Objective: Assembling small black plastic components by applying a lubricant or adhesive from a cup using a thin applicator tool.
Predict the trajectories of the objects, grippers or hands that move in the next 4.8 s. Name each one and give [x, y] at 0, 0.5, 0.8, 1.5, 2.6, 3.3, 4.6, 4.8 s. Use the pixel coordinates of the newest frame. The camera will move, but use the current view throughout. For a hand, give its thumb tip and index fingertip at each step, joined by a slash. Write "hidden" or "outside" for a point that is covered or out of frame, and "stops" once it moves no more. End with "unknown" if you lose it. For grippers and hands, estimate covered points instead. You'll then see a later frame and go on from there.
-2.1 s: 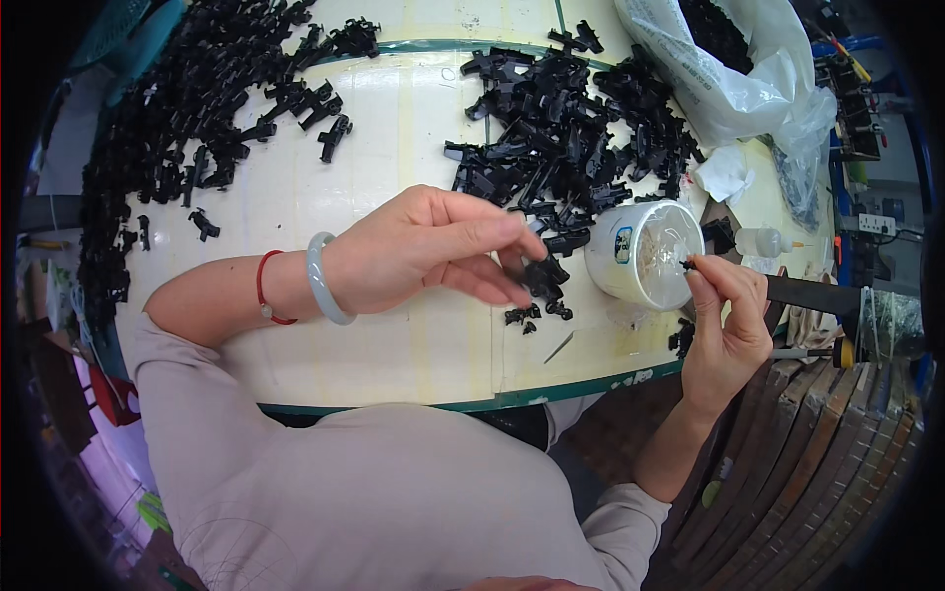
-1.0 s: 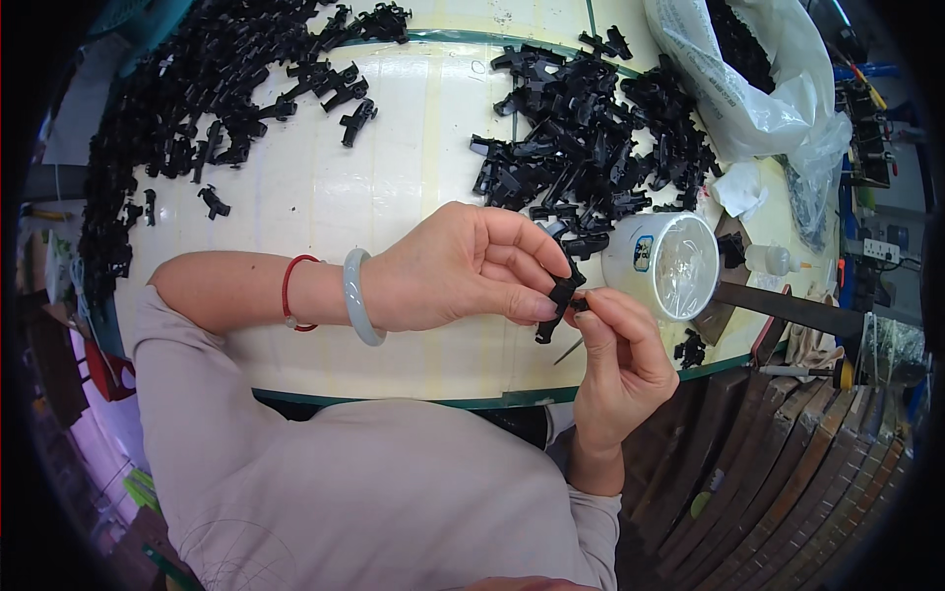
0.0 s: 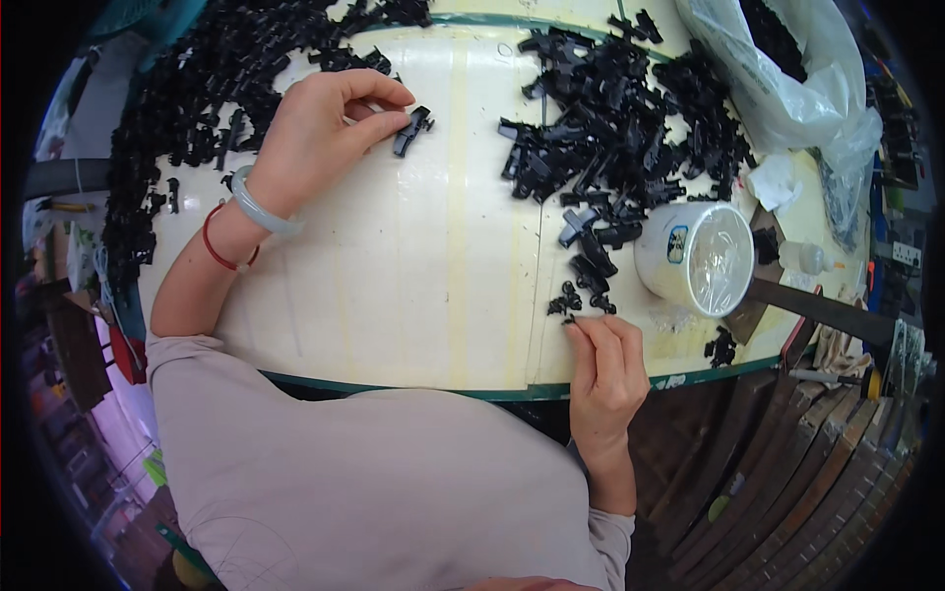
black plastic housing: [517, 131] [514, 126] [526, 122] [581, 259] [618, 310] [639, 303] [377, 91] hidden
small black plastic pin: [570, 319] [648, 350] [720, 317] [716, 271] [729, 268] [667, 293] hidden hidden
small black plastic pin: hidden hidden hidden hidden hidden hidden [635, 325] [651, 337]
left hand: [400, 121]/[403, 103] [501, 130]/[506, 112] [521, 127]/[544, 114] [561, 266]/[582, 245] [609, 309]/[622, 295] [627, 300]/[637, 285] [388, 105]/[396, 74] [496, 148]/[515, 105]
right hand: [575, 329]/[586, 322] [645, 361]/[657, 342] [715, 329]/[733, 315] [719, 288]/[730, 267] [730, 286]/[741, 269] [674, 307]/[683, 289] [627, 332]/[633, 319] [647, 345]/[657, 329]

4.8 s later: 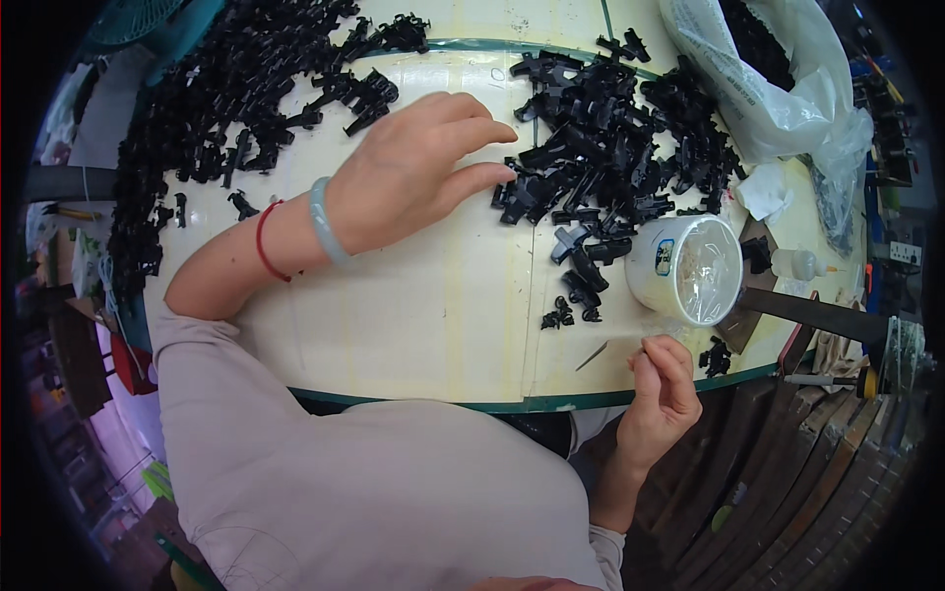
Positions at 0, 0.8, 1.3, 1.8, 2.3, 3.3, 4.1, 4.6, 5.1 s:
black plastic housing: [503, 192] [511, 205] [503, 215] [521, 235] [553, 278] [563, 275] [452, 168] [399, 122] [399, 122]
small black plastic pin: [644, 350] [725, 343] [709, 273] [724, 281] [666, 305] [583, 276] hidden hidden hidden
black plastic housing: hidden [533, 272] [533, 272] [533, 272] [533, 272] [533, 272] [533, 272] [539, 289] [545, 304]
left hand: [493, 172]/[510, 131] [500, 216]/[523, 189] [512, 230]/[525, 209] [507, 250]/[536, 239] [536, 274]/[552, 263] [540, 285]/[556, 266] [413, 152]/[419, 135] [518, 302]/[557, 278] [519, 318]/[546, 299]
right hand: [640, 358]/[650, 342] [720, 362]/[737, 342] [717, 293]/[728, 275] [728, 297]/[736, 280] [664, 323]/[678, 304] [582, 296]/[591, 279] [564, 311]/[575, 297] [612, 357]/[617, 336] [617, 366]/[626, 349]

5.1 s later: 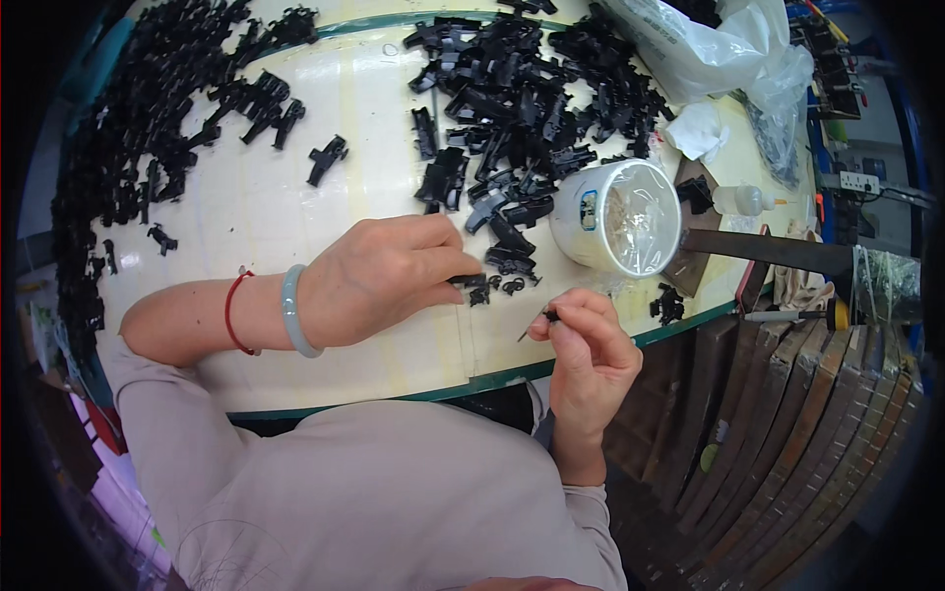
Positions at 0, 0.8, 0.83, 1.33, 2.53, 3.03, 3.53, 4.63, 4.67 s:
black plastic housing: [467, 281] [479, 279] [478, 281] [543, 264] [538, 281] [468, 231] [313, 146] [301, 144] [301, 144]
small black plastic pin: [551, 313] [640, 223] [641, 227] [642, 249] [555, 270] hidden hidden hidden hidden
black plastic housing: hidden hidden hidden hidden hidden hidden [426, 232] [473, 254] [474, 252]
left hand: [444, 300]/[467, 275] [457, 287]/[471, 267] [461, 285]/[476, 265] [527, 260]/[538, 246] [523, 280]/[538, 260] [443, 231]/[459, 214] [310, 199]/[314, 163] [466, 248]/[477, 252] [469, 245]/[482, 251]
right hand: [557, 333]/[562, 313] [646, 244]/[651, 221] [647, 244]/[653, 223] [638, 263]/[650, 241] [554, 285]/[570, 265] [539, 293]/[555, 261] [528, 311]/[531, 299] [649, 240]/[649, 211] [650, 244]/[650, 215]

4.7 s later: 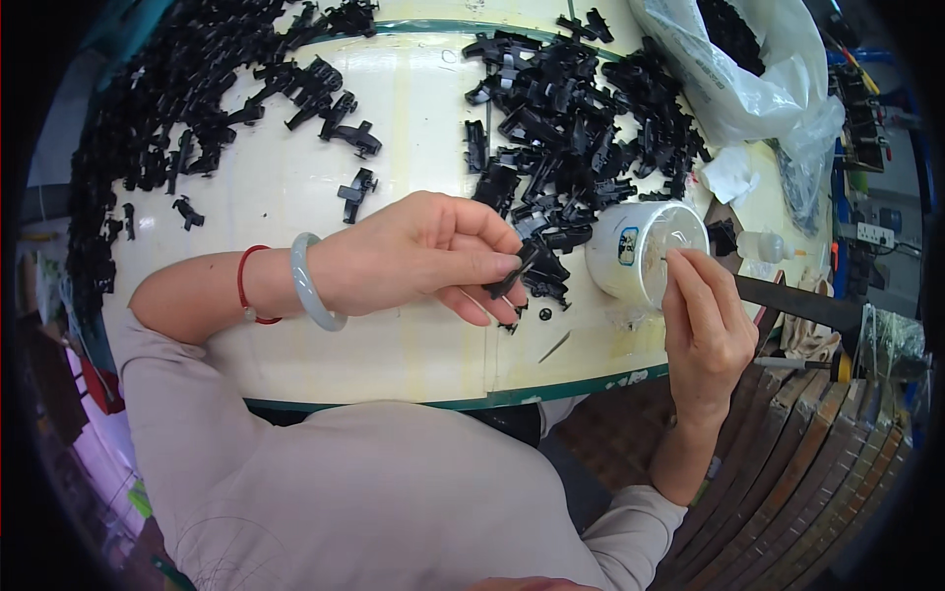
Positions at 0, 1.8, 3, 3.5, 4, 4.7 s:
black plastic housing: [512, 270] [527, 302] [523, 293] [356, 179] [314, 164] [256, 145]
black plastic housing: [475, 146] [475, 146] [475, 146] [475, 146] [475, 146] [481, 197]
small black plastic pin: hidden hidden hidden hidden [531, 338] [693, 307]
left hand: [510, 264]/[519, 270] [507, 310]/[534, 284] [506, 307]/[528, 282] [340, 192]/[356, 155] [379, 161]/[393, 125] [451, 179]/[476, 163]
right hand: [677, 281]/[682, 255] [556, 313]/[560, 293] [548, 307]/[550, 293] [542, 342]/[558, 320] [529, 345]/[541, 336] [687, 317]/[701, 298]

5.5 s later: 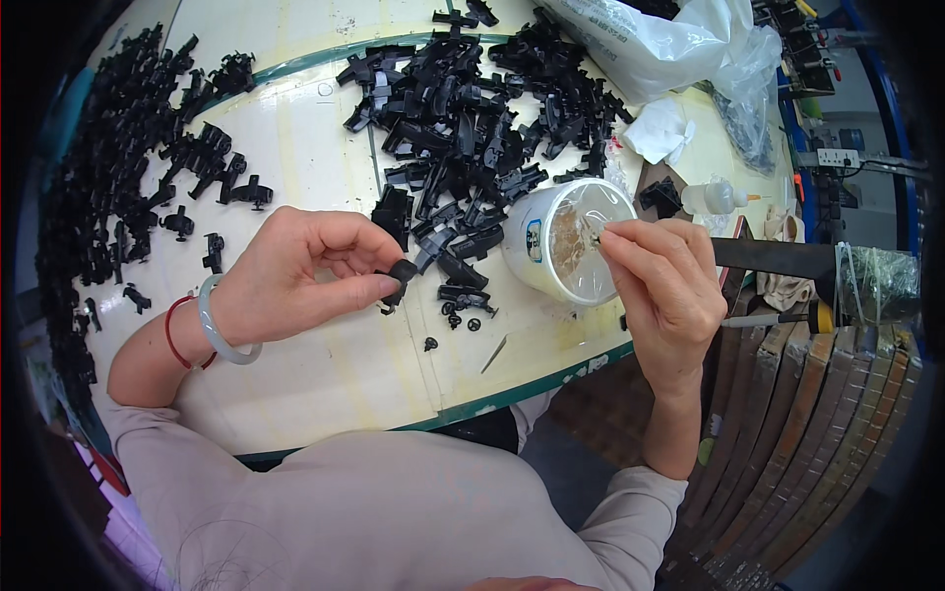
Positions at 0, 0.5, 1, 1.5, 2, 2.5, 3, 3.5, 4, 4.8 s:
black plastic housing: [397, 281] [400, 284] [404, 287] [428, 290] [487, 316] [485, 322] [388, 265] [267, 253] [190, 246] [190, 246]
small black plastic pin: [596, 239] [591, 235] [596, 235] [618, 254] [526, 303] [505, 306] hidden hidden hidden hidden
black plastic housing: hidden hidden hidden hidden hidden hidden hidden hidden [393, 245] [424, 258]
small black plastic pin: [430, 344] [430, 344] [430, 344] [430, 344] [430, 344] [430, 344] [430, 344] [485, 356] [543, 367] [596, 337]
left hand: [381, 293]/[389, 271] [386, 291]/[393, 273] [391, 295]/[401, 275] [417, 299]/[428, 277] [474, 314]/[493, 293] [475, 321]/[493, 299] [378, 279]/[397, 254] [276, 227]/[277, 192] [384, 272]/[393, 221] [392, 265]/[401, 253]
right hand: [613, 259]/[617, 236] [616, 257]/[610, 230] [612, 250]/[613, 233] [613, 272]/[624, 250] [528, 318]/[543, 298] [507, 323]/[518, 304] [496, 341]/[519, 308] [455, 358]/[453, 342] [548, 375]/[553, 357] [595, 350]/[602, 331]

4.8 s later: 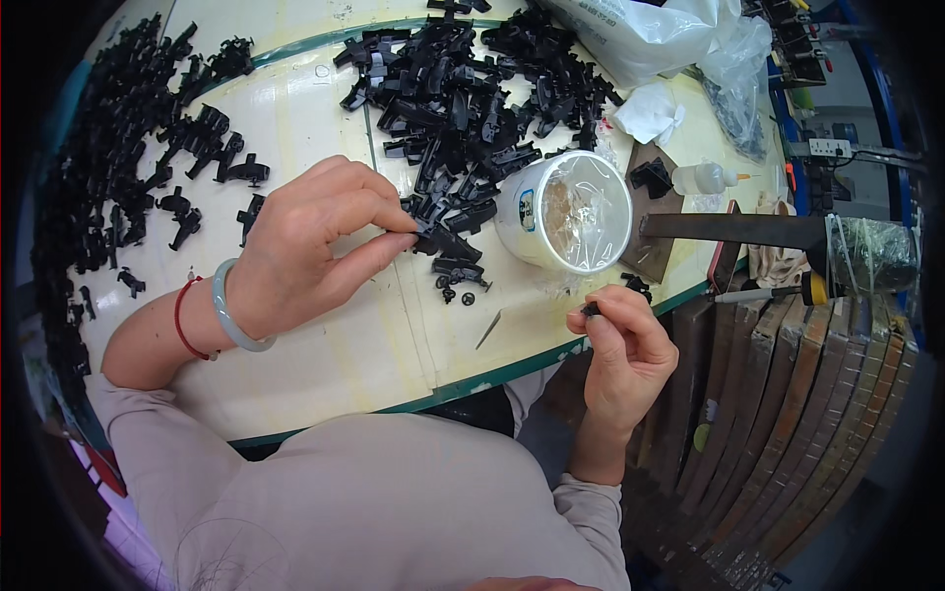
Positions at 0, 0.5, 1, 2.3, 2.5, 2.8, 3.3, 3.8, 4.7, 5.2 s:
black plastic housing: [419, 232] [420, 237] [419, 253] [445, 289] [443, 290] [445, 290] [391, 261] [232, 205] stops
small black plastic pin: [591, 309] [596, 302] [588, 194] [460, 280] [452, 279] hidden hidden hidden hidden hidden
black plastic housing: hidden hidden hidden hidden hidden hidden hidden [381, 212] [391, 219] [406, 242]
small black plastic pin: hidden hidden hidden hidden hidden hidden [452, 299] [496, 317] [580, 312] hidden
left hand: [387, 240]/[397, 226] [402, 246]/[405, 234] [408, 258]/[414, 246] [439, 289]/[465, 274] [440, 287]/[464, 275] [441, 287]/[462, 276] [383, 272]/[400, 253] [320, 210]/[326, 171] [369, 232]/[395, 215] [392, 247]/[402, 228]
right hand: [590, 324]/[596, 304] [595, 316]/[604, 296] [609, 233]/[607, 203] [482, 292]/[492, 270] [475, 293]/[486, 269] unknown

